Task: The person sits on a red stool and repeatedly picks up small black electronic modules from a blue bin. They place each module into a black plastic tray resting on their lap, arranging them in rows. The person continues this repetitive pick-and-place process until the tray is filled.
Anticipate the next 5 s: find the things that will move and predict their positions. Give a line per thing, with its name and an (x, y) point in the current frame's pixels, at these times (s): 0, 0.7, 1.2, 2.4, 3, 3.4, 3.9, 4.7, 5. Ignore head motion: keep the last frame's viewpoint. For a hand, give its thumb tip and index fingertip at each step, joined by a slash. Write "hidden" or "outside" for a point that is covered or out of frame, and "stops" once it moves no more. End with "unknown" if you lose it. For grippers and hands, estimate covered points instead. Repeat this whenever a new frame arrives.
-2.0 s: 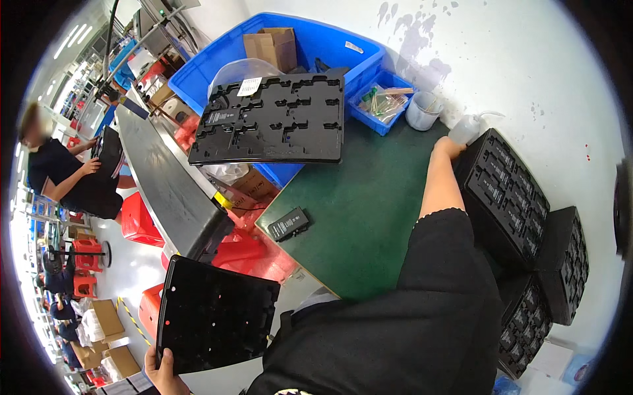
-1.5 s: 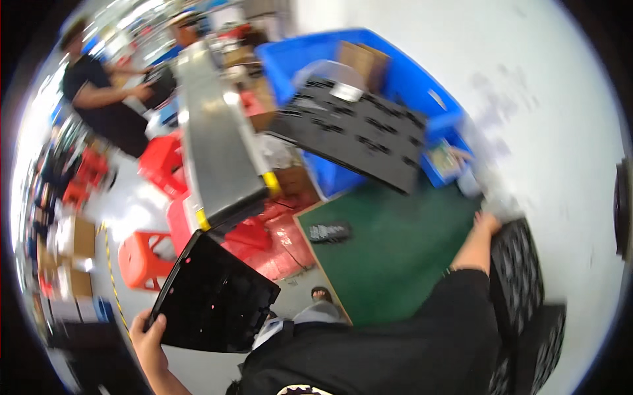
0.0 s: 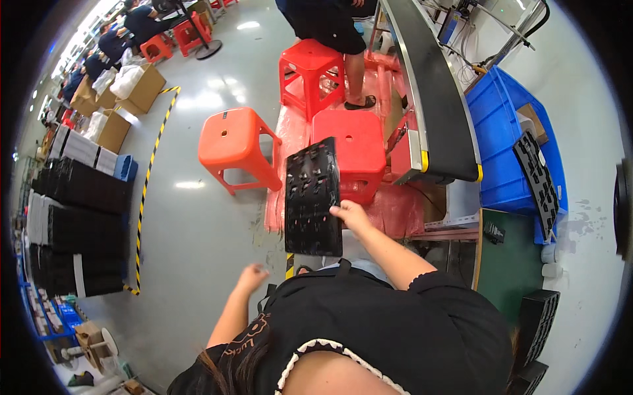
black plastic tray with red dots: (313, 197) (344, 158) (347, 171) (337, 152) (347, 152) (354, 155) (353, 151) (363, 175) (355, 165)
left hand: (269, 273)/(260, 266) (254, 204)/(251, 206) (288, 115)/(287, 117) (347, 128)/(362, 119) (357, 131)/(370, 120) (334, 138)/(350, 131) (332, 122)/(340, 124) (338, 107)/(341, 104) (340, 94)/(341, 91)
right hand: (330, 207)/(331, 211) (351, 200)/(351, 203) (377, 219)/(375, 220) (237, 148)/(240, 153) (280, 150)/(287, 158) (307, 155)/(326, 157) (314, 168)/(324, 169) (350, 191)/(359, 205) (348, 180)/(353, 197)

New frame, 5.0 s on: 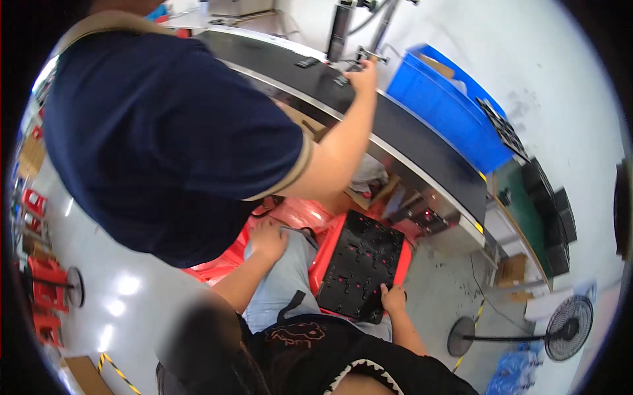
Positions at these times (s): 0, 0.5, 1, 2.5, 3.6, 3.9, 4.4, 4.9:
flat black battery module: (342, 79) (342, 79) (400, 121) (358, 224) (360, 233) stops
flat black battery module: (308, 62) (308, 62) (308, 62) (361, 231) (375, 240) stops
flat black battery module: hidden hidden hidden hidden hidden (402, 118) (427, 132) (397, 244)
left hand: (286, 233)/(276, 226) (285, 236)/(276, 230) (288, 235)/(279, 233) (287, 232)/(277, 230) (345, 247)/(354, 238) (358, 276)/(362, 251) (350, 271)/(361, 252) (392, 108)/(397, 96)
right hand: (382, 285)/(395, 287) (400, 281)/(403, 272) (408, 129)/(413, 103) (358, 243)/(363, 211) (371, 261)/(373, 244) (408, 187)/(407, 176) (427, 140)/(431, 116) (391, 259)/(398, 232)

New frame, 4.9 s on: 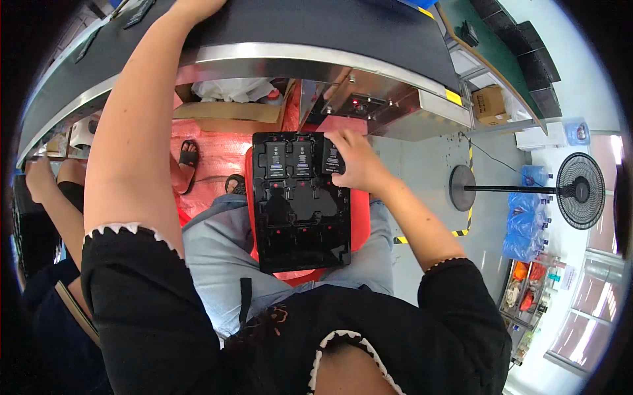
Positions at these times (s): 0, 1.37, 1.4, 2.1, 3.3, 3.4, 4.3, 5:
flat black battery module: hidden (276, 221) (278, 220) (274, 212) (274, 212) (274, 212) (276, 214) (321, 216)
flat black battery module: (139, 13) (139, 13) (139, 13) (382, 14) (335, 118) (320, 176) (282, 195) (320, 192)
flat black battery module: (86, 44) (86, 44) (86, 44) (86, 44) (332, 124) (318, 183) (281, 202) (321, 203)
left hand: outside (291, 228)/(289, 198) (289, 228)/(288, 198) (291, 234)/(284, 198) (284, 222)/(279, 188) (285, 220)/(281, 185) (258, 211)/(243, 187) (286, 219)/(268, 192)
right hand: (337, 175)/(328, 135) (328, 171)/(307, 141) (331, 153)/(305, 123) (385, 23)/outside (334, 162)/(315, 89) (318, 208)/(298, 155) (283, 224)/(265, 184) (313, 232)/(321, 181)

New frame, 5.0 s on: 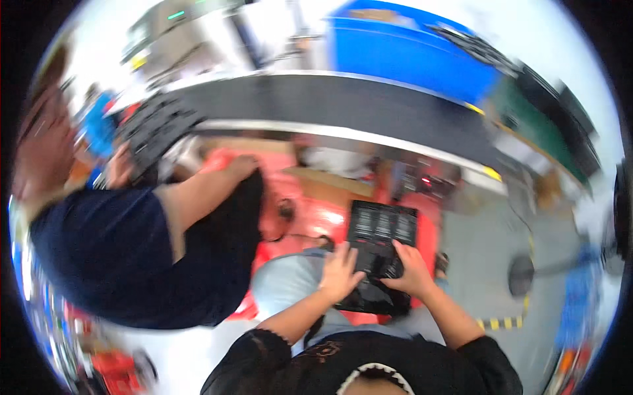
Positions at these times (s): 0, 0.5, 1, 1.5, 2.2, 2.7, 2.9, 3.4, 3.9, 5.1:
black plastic tray with red dots: (378, 257) (378, 257) (378, 257) (378, 257) (385, 260) (378, 258) (377, 258) (372, 273) (372, 267) (378, 262)
flat black battery module: (393, 265) (538, 153) (509, 115) hidden hidden hidden hidden hidden (512, 118) (514, 151)
flat black battery module: (393, 263) (535, 153) (508, 113) hidden hidden hidden hidden hidden (513, 116) (518, 151)
flat black battery module: (393, 264) (543, 151) (510, 113) hidden hidden hidden hidden hidden (510, 114) (489, 147)
left hand: (362, 274)/(352, 249) (372, 288)/(369, 265) (367, 296)/(364, 272) (379, 287)/(377, 264) (353, 272)/(337, 250) (343, 254)/(328, 245) (341, 261)/(325, 250) (332, 275)/(319, 261) (335, 274)/(320, 260) (343, 267)/(328, 254)
right hand: (383, 282)/(396, 241) (526, 170)/(536, 135) (506, 124)/(504, 100) (456, 276)/(456, 277) (413, 321)/(416, 316) (508, 235)/(507, 237) (541, 150)/(539, 160) (501, 110)/(514, 115) (507, 112)/(519, 116) (519, 155)/(521, 134)

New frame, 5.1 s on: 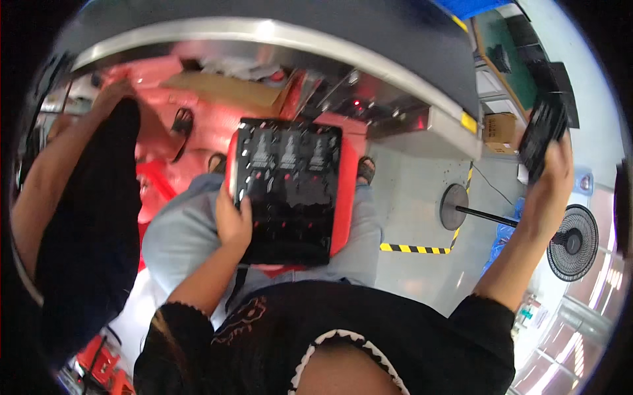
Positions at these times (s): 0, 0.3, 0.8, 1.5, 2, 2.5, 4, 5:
flat black battery module: (542, 136) (285, 192) (295, 189) (293, 187) (308, 190) (329, 184) hidden hidden
flat black battery module: (542, 136) (280, 194) (269, 193) (262, 197) hidden hidden (260, 198) (260, 198)
flat black battery module: (542, 136) (285, 188) (296, 185) (295, 184) (297, 190) (293, 185) hidden hidden
flat black battery module: hidden hidden hidden hidden hidden hidden (507, 66) (511, 149)
flat black battery module: hidden hidden hidden hidden hidden hidden (506, 68) (508, 148)
flat black battery module: hidden hidden hidden hidden hidden hidden (505, 70) (507, 148)
left hand: (244, 198)/(225, 181) (252, 189)/(228, 172) (272, 204)/(276, 164) (258, 190)/(268, 170) (289, 203)/(302, 173) (290, 202)/(297, 175) (308, 228)/(314, 203) (315, 216)/(318, 190)
right hand: (537, 138)/(543, 106) (275, 196)/(294, 170) (286, 182)/(308, 170) (289, 186)/(308, 169) (294, 193)/(307, 177) (320, 175)/(342, 164) (498, 57)/(510, 65) (515, 154)/(496, 132)

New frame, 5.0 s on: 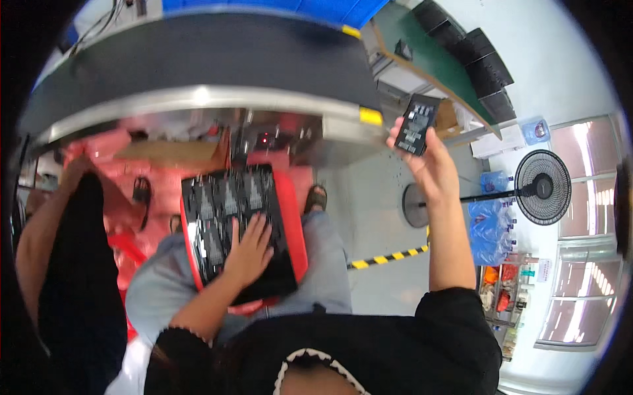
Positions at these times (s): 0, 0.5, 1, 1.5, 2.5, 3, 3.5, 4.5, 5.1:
black plastic tray with red dots: (237, 235) (237, 235) (237, 235) (237, 235) (237, 235) (239, 237) (240, 233) (242, 235) (268, 224)
black plastic tray: hidden hidden hidden hidden hidden hidden (56, 174) (171, 234) (228, 292)
flat black battery module: (416, 124) (233, 282) (225, 294) (231, 286) (228, 287) (228, 287) (228, 287) (228, 287) hidden
flat black battery module: (416, 125) (236, 277) (252, 280) (253, 278) (252, 281) (252, 281) (252, 281) (252, 281) hidden
flat black battery module: (416, 126) (239, 276) (254, 279) (263, 273) (277, 269) stops
left hand: (271, 251)/(268, 227) (194, 258)/(173, 245) (226, 265)/(208, 242) (238, 281)/(232, 254) (236, 288)/(234, 263) (234, 295)/(220, 265) (42, 199)/(62, 166) (118, 244)/(115, 203) (182, 311)/(181, 288)
right hand: (431, 129)/(408, 117) (227, 279)/(241, 257) (237, 266)/(257, 254) (249, 270)/(267, 252) (280, 258)/(273, 249) (287, 267)/(292, 241) (283, 262)/(292, 235) (282, 264)/(292, 237) (236, 244)/(241, 224)

